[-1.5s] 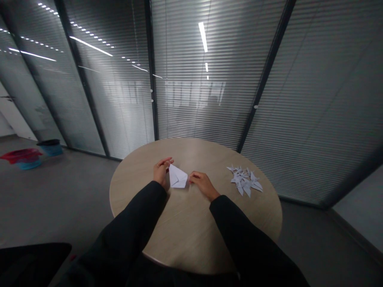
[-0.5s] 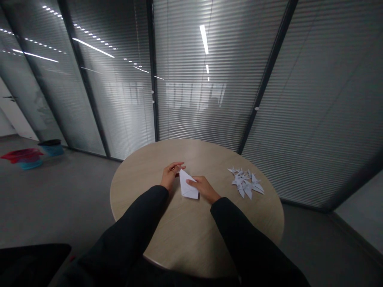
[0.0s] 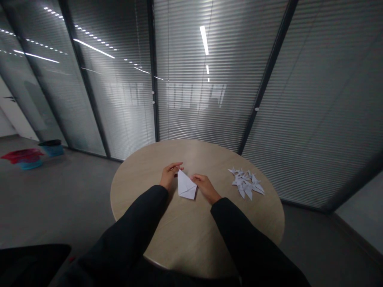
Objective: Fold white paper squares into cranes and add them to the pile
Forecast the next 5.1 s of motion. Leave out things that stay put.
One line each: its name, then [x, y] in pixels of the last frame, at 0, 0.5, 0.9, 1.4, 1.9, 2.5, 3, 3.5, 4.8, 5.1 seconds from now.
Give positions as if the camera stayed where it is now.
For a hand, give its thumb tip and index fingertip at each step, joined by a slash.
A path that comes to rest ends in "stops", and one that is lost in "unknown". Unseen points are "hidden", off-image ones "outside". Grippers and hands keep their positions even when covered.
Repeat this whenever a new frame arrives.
white folded paper: [187, 186] [186, 183] [193, 183] [193, 185] [193, 184] [191, 181] [186, 175] [185, 172] [184, 164] [187, 165]
left hand: [180, 166]/[182, 164] [179, 167]/[179, 164] [186, 182]/[193, 173] [188, 181]/[192, 176] [190, 182]/[192, 175] [189, 178]/[185, 183] [187, 175]/[186, 173] [183, 173]/[184, 170] [179, 166]/[184, 164] [181, 167]/[185, 166]
right hand: [189, 177]/[189, 182] [192, 178]/[192, 183] [196, 175]/[196, 179] [196, 176]/[194, 173] [195, 179]/[190, 174] [194, 175]/[196, 166] [189, 184]/[183, 174] [189, 181]/[188, 181] [187, 181]/[182, 176] [192, 175]/[189, 174]

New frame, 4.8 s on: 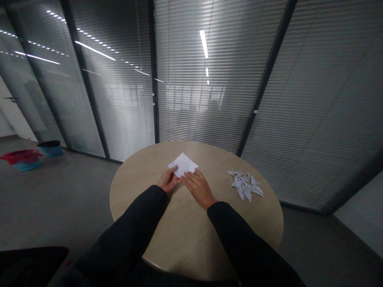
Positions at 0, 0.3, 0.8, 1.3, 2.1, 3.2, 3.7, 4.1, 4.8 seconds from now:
white folded paper: [183, 166] [186, 167] [184, 167] [187, 168] [189, 172] [191, 174] stops
left hand: [178, 167]/[183, 165] [180, 169]/[184, 167] [181, 170]/[185, 169] [188, 171]/[190, 169] [190, 176]/[188, 171] [186, 171]/[185, 171] [184, 168]/[183, 170] [181, 165]/[181, 168] [179, 166]/[180, 166]
right hand: [186, 182]/[181, 177] [191, 176]/[188, 176] [187, 180]/[182, 177] [194, 174]/[194, 175] [190, 178]/[194, 172] [188, 181]/[189, 178] stops

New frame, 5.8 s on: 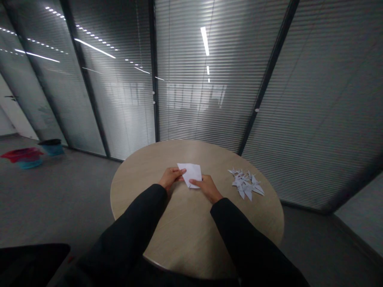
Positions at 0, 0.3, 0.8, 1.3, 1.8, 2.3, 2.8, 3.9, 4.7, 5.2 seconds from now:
left hand: [188, 170]/[187, 172] [188, 170]/[187, 172] [181, 163]/[180, 167] [178, 162]/[177, 168] [187, 167]/[185, 173] [186, 166]/[184, 174] [190, 172]/[187, 178] [192, 176]/[189, 178] [189, 170]/[188, 174] [183, 165]/[181, 171]
right hand: [189, 181]/[189, 178] [189, 181]/[189, 179] [189, 181]/[189, 179] [186, 182]/[186, 180] [189, 179]/[189, 177] [188, 179]/[188, 177] [190, 178]/[190, 175] [190, 178]/[190, 173] [188, 181]/[188, 175] [185, 187]/[184, 179]

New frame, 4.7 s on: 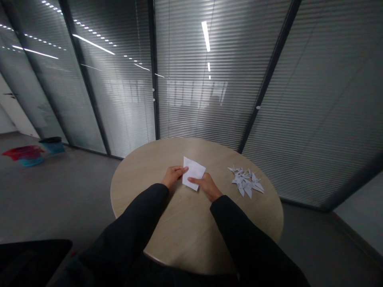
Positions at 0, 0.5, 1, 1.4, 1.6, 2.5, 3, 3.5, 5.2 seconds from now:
white folded paper: [193, 173] [189, 178] [188, 177] [186, 178] [186, 179] [185, 178] [185, 181] [186, 182] [185, 186]
left hand: [189, 168]/[188, 172] [183, 163]/[181, 169] [181, 162]/[179, 166] [180, 162]/[177, 167] [180, 161]/[179, 166] [185, 166]/[183, 167] [190, 169]/[186, 167] [191, 170]/[188, 168] [183, 162]/[182, 170]
right hand: [188, 179]/[188, 173] [185, 185]/[184, 177] [191, 172]/[188, 167] [190, 177]/[183, 173] [191, 178]/[183, 177] [190, 181]/[182, 178] [186, 176]/[187, 180] [185, 181]/[185, 180] [182, 186]/[186, 184]

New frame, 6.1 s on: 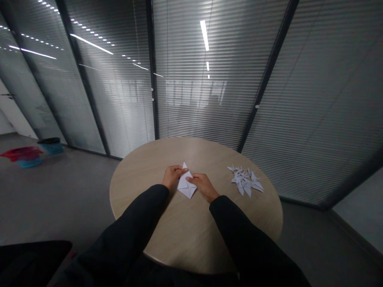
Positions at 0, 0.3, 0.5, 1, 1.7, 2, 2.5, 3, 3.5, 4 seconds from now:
white folded paper: [187, 183] [187, 183] [187, 183] [186, 184] [184, 186] [185, 188] [186, 188] [185, 187] [185, 185] [179, 179]
left hand: [190, 170]/[186, 173] [189, 170]/[186, 173] [190, 169]/[186, 173] [191, 170]/[187, 173] [184, 165]/[182, 167] [172, 156]/[176, 162] [188, 167]/[185, 173] [186, 165]/[187, 174] [189, 170]/[185, 174] [181, 165]/[178, 169]

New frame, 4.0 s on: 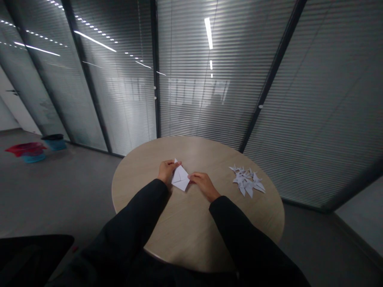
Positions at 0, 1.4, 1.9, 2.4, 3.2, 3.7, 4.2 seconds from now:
white folded paper: [180, 177] [186, 178] [185, 175] [191, 170] [191, 170] [190, 173] [193, 169]
left hand: [183, 163]/[180, 167] [191, 168]/[186, 166] [185, 163]/[184, 164] [192, 168]/[192, 168] [185, 162]/[186, 162] [171, 157]/[173, 157] [187, 172]/[185, 171]
right hand: [188, 176]/[188, 180] [190, 173]/[189, 175] [190, 172]/[189, 173] [190, 173]/[189, 170] [187, 176]/[187, 172] [188, 179]/[187, 177] [193, 175]/[193, 170]

